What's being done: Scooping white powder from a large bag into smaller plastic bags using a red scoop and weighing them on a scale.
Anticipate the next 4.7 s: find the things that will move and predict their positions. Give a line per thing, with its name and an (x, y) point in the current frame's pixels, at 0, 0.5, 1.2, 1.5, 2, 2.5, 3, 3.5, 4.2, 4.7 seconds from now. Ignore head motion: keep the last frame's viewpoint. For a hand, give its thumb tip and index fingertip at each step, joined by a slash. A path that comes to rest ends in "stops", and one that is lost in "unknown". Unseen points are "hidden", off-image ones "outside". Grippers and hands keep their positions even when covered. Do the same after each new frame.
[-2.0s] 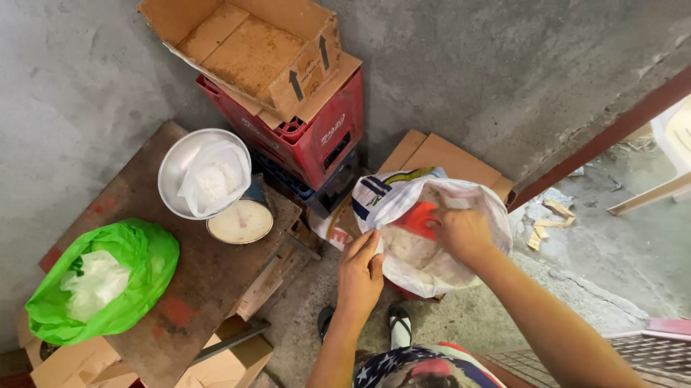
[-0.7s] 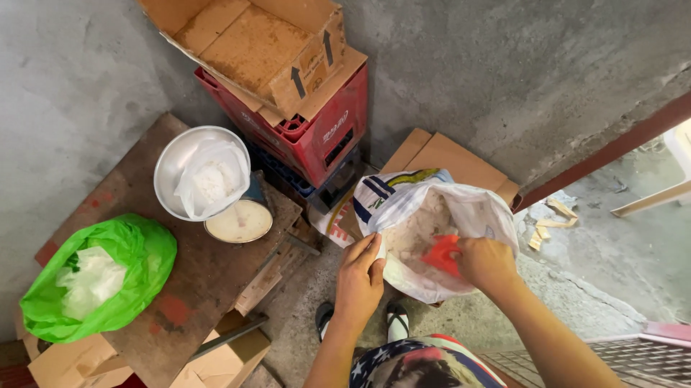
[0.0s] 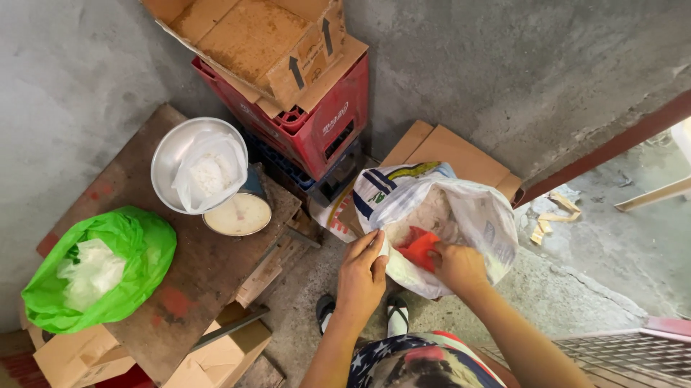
red plastic scoop: (422, 249) (464, 256) (308, 215) (231, 191) (197, 177) (272, 190) (440, 222) (436, 245) (426, 246) (426, 239)
left hand: (384, 257)/(382, 231) (380, 252)/(376, 228) (225, 238)/(200, 213) (214, 216)/(200, 192) (196, 212)/(182, 189) (203, 205)/(180, 172) (322, 227)/(317, 195) (379, 244)/(382, 219) stops
right hand: (431, 255)/(437, 251) (486, 264)/(488, 252) (334, 220)/(342, 199) (244, 197)/(249, 180) (215, 187)/(214, 177) (295, 202)/(308, 184) (476, 243)/(485, 228) (449, 250)/(459, 241) (435, 253)/(448, 252) (439, 248)/(445, 243)

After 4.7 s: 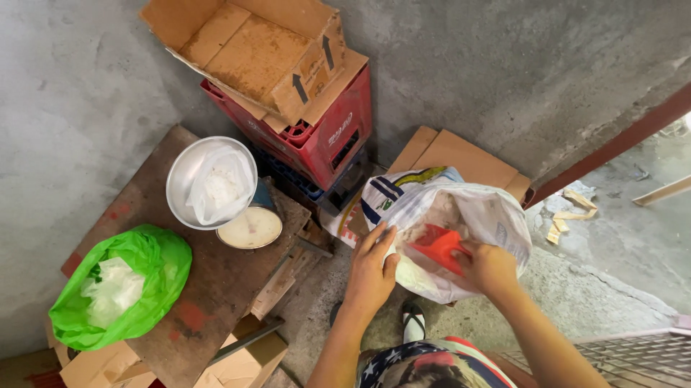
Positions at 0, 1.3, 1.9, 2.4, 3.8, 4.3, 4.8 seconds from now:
red plastic scoop: (441, 247) (229, 196) (355, 233) (482, 271) hidden hidden hidden
small clear plastic bag of white powder: (220, 185) (210, 199) (212, 196) (212, 196) (189, 201) (179, 184) (189, 178)
left hand: (396, 258)/(393, 229) (224, 230)/(209, 208) (269, 249)/(263, 230) (386, 289)/(387, 265) (159, 206)/(158, 195) (120, 158)/(123, 150) (233, 180)/(204, 170)
right hand: (455, 255)/(461, 250) (241, 206)/(253, 195) (375, 250)/(389, 240) (499, 283)/(515, 277) (218, 154)/(200, 149) (207, 205)/(193, 149) (137, 141)/(140, 146)

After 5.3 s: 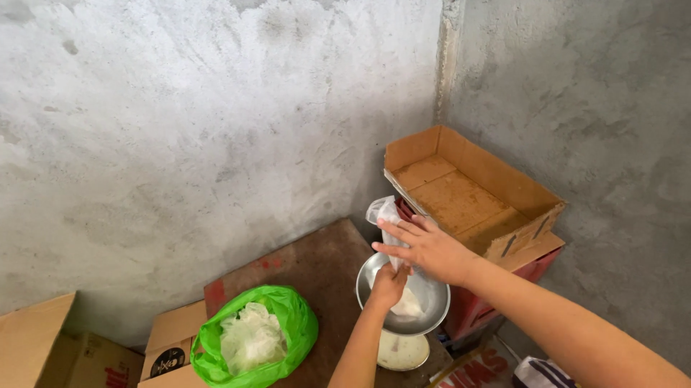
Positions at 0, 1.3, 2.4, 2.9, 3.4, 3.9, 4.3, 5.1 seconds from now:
small clear plastic bag of white powder: (398, 269) (410, 291) (406, 291) (416, 291) (417, 313) (408, 293) (401, 272) (400, 282)
left hand: (408, 263)/(409, 274) (413, 268)/(412, 272) (408, 272)/(406, 274) (408, 276)/(407, 275) (412, 280)/(413, 277) (392, 271)/(396, 265) (397, 273)/(400, 268) (399, 270)/(399, 274)
right hand: (411, 263)/(377, 245) (427, 278)/(413, 255) (424, 283)/(413, 261) (459, 282)/(456, 298) (417, 257)/(412, 266) (406, 257)/(396, 264) (402, 286)/(404, 275) (406, 278)/(410, 272)

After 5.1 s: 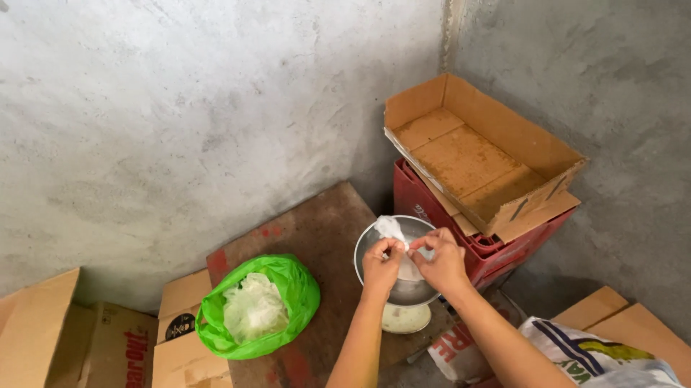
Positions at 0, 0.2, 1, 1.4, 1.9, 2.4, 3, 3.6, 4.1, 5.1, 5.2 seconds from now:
small clear plastic bag of white powder: (404, 257) (408, 261) (410, 256) (414, 257) (340, 275) outside outside outside outside hidden hidden
left hand: (402, 244)/(403, 247) (404, 246)/(403, 250) (398, 268)/(394, 251) (391, 263)/(391, 260) (321, 307)/(316, 309) outside outside outside outside outside outside
right hand: (409, 252)/(414, 245) (411, 252)/(415, 246) (431, 253)/(433, 227) (433, 262)/(426, 248) (359, 249)/(357, 244) outside outside outside (25, 380)/(21, 382) outside outside

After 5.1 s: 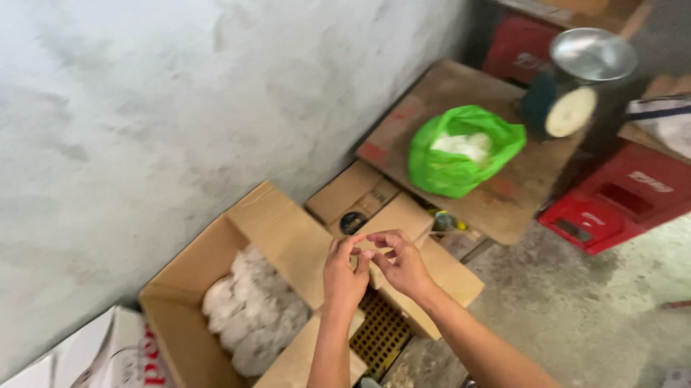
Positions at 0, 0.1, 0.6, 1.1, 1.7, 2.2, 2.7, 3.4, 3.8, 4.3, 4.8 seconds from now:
empty small clear plastic bag: hidden hidden hidden hidden hidden hidden (503, 124) (647, 112) outside outside outside
left hand: (369, 253)/(363, 237) (401, 245)/(396, 226) (570, 231)/(569, 214) (606, 172)/(606, 154) (468, 156)/(464, 145) (448, 170)/(441, 165) (505, 106)/(498, 98) (636, 112)/(643, 120) outside (647, 182)/(648, 181) (680, 160)/(671, 163)
right hand: (370, 253)/(370, 237) (401, 245)/(403, 230) (588, 240)/(592, 226) (607, 181)/(608, 165) (506, 138)/(499, 128) (481, 163)/(469, 153) (504, 101)/(487, 115) (664, 113)/(672, 89) outside outside outside

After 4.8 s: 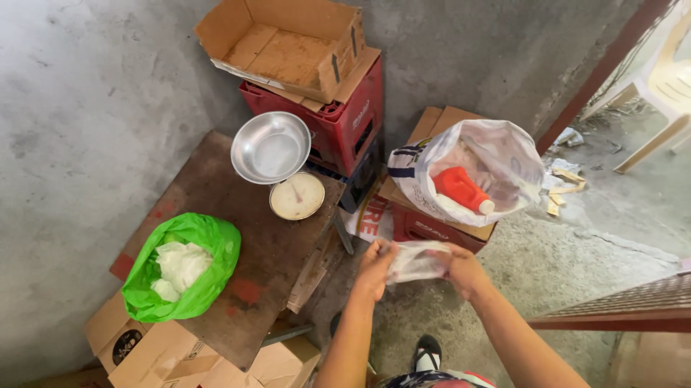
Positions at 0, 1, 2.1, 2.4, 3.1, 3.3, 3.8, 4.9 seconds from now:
red plastic scoop: (462, 189) (462, 189) (462, 189) (462, 189) (462, 189) (462, 189) (462, 189) (456, 205)
empty small clear plastic bag: (416, 261) (417, 247) (318, 180) (264, 151) (257, 153) (263, 151) stops
left hand: (395, 246)/(391, 247) (394, 256)/(394, 238) (295, 198)/(286, 183) (247, 171)/(238, 158) (252, 168)/(242, 156) (251, 156)/(237, 142) (406, 159)/(398, 145) (421, 155)/(419, 154)
right hand: (430, 255)/(423, 254) (433, 271)/(437, 240) (350, 183)/(341, 158) (292, 150)/(279, 126) (289, 159)/(272, 137) (298, 161)/(278, 147) (460, 169)/(463, 160) (459, 201)/(463, 195)

